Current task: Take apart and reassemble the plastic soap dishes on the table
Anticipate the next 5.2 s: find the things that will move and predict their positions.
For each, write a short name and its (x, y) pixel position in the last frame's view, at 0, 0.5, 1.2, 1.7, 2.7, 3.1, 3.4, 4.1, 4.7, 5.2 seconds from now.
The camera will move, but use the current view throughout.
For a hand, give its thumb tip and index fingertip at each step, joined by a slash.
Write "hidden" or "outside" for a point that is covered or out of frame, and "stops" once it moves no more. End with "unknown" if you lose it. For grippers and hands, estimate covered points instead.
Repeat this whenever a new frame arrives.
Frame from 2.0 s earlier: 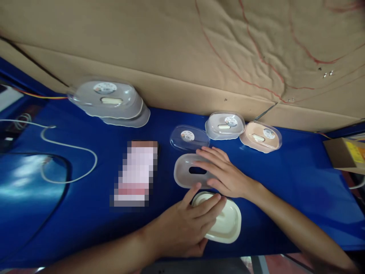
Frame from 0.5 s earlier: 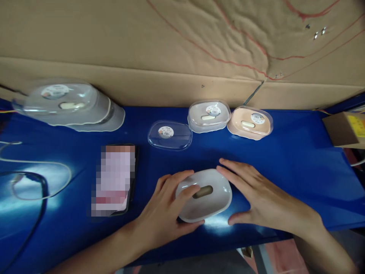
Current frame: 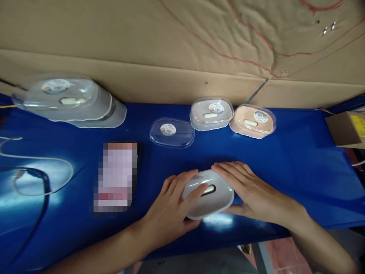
grey slotted soap dish tray: (208, 193) (200, 180) (187, 189) (198, 191) (195, 180) (195, 177) (194, 174) (204, 188) (205, 189) (203, 182)
cream soap dish base: (208, 190) (198, 179) (187, 188) (197, 189) (192, 177) (192, 174) (193, 171) hidden hidden (202, 180)
clear soap dish lid with sticker: (172, 132) (172, 132) (171, 134) (209, 151) (196, 179) (196, 177) (196, 178) (206, 203) (206, 204) (203, 193)
left hand: (195, 207)/(205, 186) (189, 198)/(200, 177) (192, 205)/(190, 188) (191, 208)/(196, 185) (193, 201)/(176, 154) (188, 195)/(181, 158) (189, 198)/(177, 155) (187, 224)/(187, 198) (184, 223)/(182, 201) (187, 211)/(182, 175)
right hand: (223, 207)/(212, 170) (214, 192)/(204, 165) (188, 160)/(178, 144) (217, 166)/(216, 147) (216, 197)/(211, 180) (216, 194)/(209, 180) (216, 196)/(208, 183) (221, 210)/(224, 154) (228, 220)/(223, 163) (222, 214)/(222, 155)

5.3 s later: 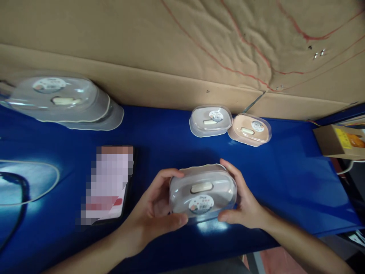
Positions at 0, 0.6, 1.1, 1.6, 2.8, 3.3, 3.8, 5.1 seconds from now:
grey slotted soap dish tray: (202, 190) (203, 190) (200, 193) (197, 184) (175, 135) (167, 131) (165, 130) (163, 121)
cream soap dish base: (201, 187) (202, 188) hidden hidden (174, 136) (166, 131) (166, 130) (164, 122)
clear soap dish lid with sticker: (203, 199) (203, 189) (200, 191) (197, 184) (177, 132) (166, 127) (165, 126) (162, 117)
grey slotted soap dish tray: (210, 123) (210, 123) (210, 123) (210, 123) (221, 160) (222, 159) (221, 159) (205, 192)
cream soap dish base: (210, 123) (210, 123) (210, 123) (210, 123) (221, 160) (222, 158) (221, 158) (203, 190)
clear soap dish lid with sticker: (212, 118) (212, 118) (212, 118) (212, 118) (223, 156) (223, 155) (223, 156) (207, 186)
left hand: (187, 215)/(182, 177) (181, 181)/(184, 169) (182, 185)/(184, 170) (185, 183)/(181, 163) (176, 152)/(174, 121) (159, 142)/(160, 114) (154, 140)/(157, 116) (179, 168)/(206, 173)
right hand: (220, 222)/(222, 161) (224, 217)/(219, 162) (212, 224)/(214, 169) (210, 207)/(213, 163) (233, 177)/(228, 167) (233, 176)/(228, 165) (233, 175)/(228, 165) (219, 211)/(217, 172)

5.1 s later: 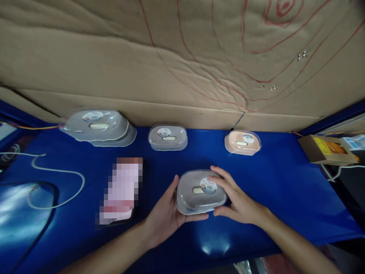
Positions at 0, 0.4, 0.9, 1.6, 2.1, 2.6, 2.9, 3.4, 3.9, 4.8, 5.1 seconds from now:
grey slotted soap dish tray: (200, 193) (198, 186) (197, 193) (192, 190) (211, 166) (205, 167) (204, 164) (204, 164) (204, 164) (185, 190) (183, 188)
cream soap dish base: (199, 191) (197, 184) (196, 191) (193, 188) (200, 199) (198, 212) (196, 206) (194, 206) (193, 199) (185, 190) (185, 187)
clear soap dish lid with sticker: (202, 189) (202, 180) (205, 145) (203, 141) stops
left hand: (180, 174)/(203, 179) (176, 174)/(199, 174) (178, 177)/(198, 179) (176, 176)/(198, 179) (191, 200)/(194, 183) (189, 245)/(210, 233) (182, 220)/(192, 222) (153, 174)/(153, 202) (183, 190)/(197, 184) (175, 176)/(189, 173) (175, 176)/(187, 172)
right hand: (215, 212)/(210, 177) (218, 198)/(213, 168) (210, 158)/(208, 141) (200, 219)/(195, 179) (213, 182)/(210, 161) (222, 175)/(215, 164) (223, 192)/(218, 191) (196, 239)/(185, 205) (202, 227)/(193, 207) (200, 210)/(190, 201) (200, 208)/(190, 197)

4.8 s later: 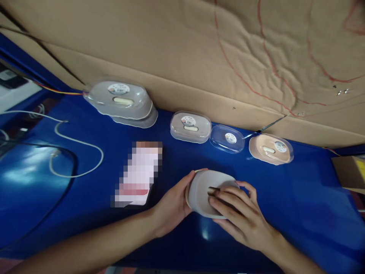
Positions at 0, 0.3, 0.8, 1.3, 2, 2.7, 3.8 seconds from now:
grey slotted soap dish tray: (213, 193) (212, 192) (212, 192) (213, 195) (212, 191) (214, 178) (228, 139)
cream soap dish base: (210, 193) (212, 190) (210, 191) (211, 195) (211, 189) (213, 176) (227, 139)
clear soap dish lid with sticker: (227, 139) (227, 139) (227, 139) (234, 161) (215, 191) (216, 176) (231, 136)
peach slotted soap dish tray: (270, 150) (270, 150) (270, 150) (270, 150) (270, 150) (270, 150) (257, 174)
cream soap dish base: (269, 151) (269, 151) (269, 151) (269, 151) (269, 151) (269, 151) (256, 174)
clear soap dish lid with sticker: (274, 148) (274, 148) (274, 148) (274, 148) (274, 148) (274, 148) (261, 173)
left hand: (195, 171)/(209, 171) (200, 173)/(208, 170) (204, 179)/(207, 172) (204, 179)/(208, 175) (195, 169)/(206, 170) (197, 172)/(208, 169) (211, 193)/(215, 193)
right hand: (218, 215)/(211, 203) (219, 213)/(210, 199) (234, 173)/(238, 150) (233, 176)/(240, 154) (216, 220)/(220, 183) (221, 196)/(222, 174) (252, 185)/(255, 162)

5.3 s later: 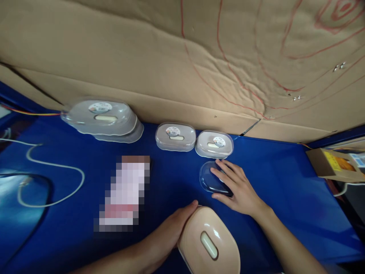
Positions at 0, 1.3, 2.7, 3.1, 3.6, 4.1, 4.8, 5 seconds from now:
peach slotted soap dish tray: (209, 244) (215, 216) (225, 196) (222, 196) stops
cream soap dish base: (209, 245) (214, 213) (217, 236) (215, 244) (211, 245) (209, 243) (202, 251) (199, 260)
clear soap dish lid with sticker: (217, 177) (226, 165) stops
left hand: (199, 200)/(207, 219) (204, 248)/(201, 191) (204, 266)/(203, 215) (207, 266)/(200, 253) outside/(200, 262) (184, 198)/(191, 197) (177, 186)/(178, 211) (189, 190)/(191, 215)
right hand: (214, 196)/(211, 171) (219, 246)/(207, 207) (223, 222)/(216, 193) (222, 215)/(212, 197) (219, 217)/(211, 194) (228, 239)/(222, 235) outside/(199, 261) outside

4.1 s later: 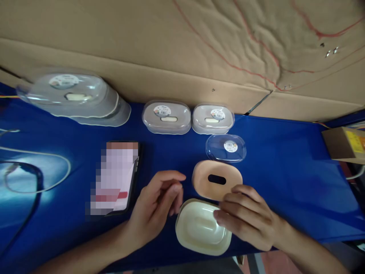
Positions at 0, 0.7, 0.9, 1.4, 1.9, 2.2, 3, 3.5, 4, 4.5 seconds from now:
peach slotted soap dish tray: (217, 180) (217, 180) (217, 180) (217, 180) (216, 180) (218, 191) (199, 202) (191, 183) (193, 188) (193, 186)
cream soap dish base: (204, 227) (198, 230) (195, 239) (190, 202) (164, 161) (167, 162) (204, 196) (194, 180) (197, 184) (199, 182)
clear soap dish lid with sticker: (226, 148) (226, 148) (226, 148) (226, 148) (226, 148) (226, 148) (226, 148) (224, 149) (225, 156) (199, 184)
left hand: (175, 185)/(184, 184) (166, 172)/(169, 198) (179, 177)/(184, 201) (151, 167)/(196, 194) (122, 151)/(147, 146) (137, 152)/(156, 147) (182, 195)/(213, 184) (181, 175)/(194, 169) (183, 177)/(199, 174) (180, 175)/(204, 171)
right hand: (223, 225)/(217, 220) (202, 254)/(195, 240) (205, 262)/(199, 254) (213, 256)/(208, 215) (214, 203)/(206, 186) (222, 211)/(213, 202) (214, 227)/(197, 220) (224, 170)/(221, 151) (228, 170)/(227, 151) (216, 201)/(215, 175)

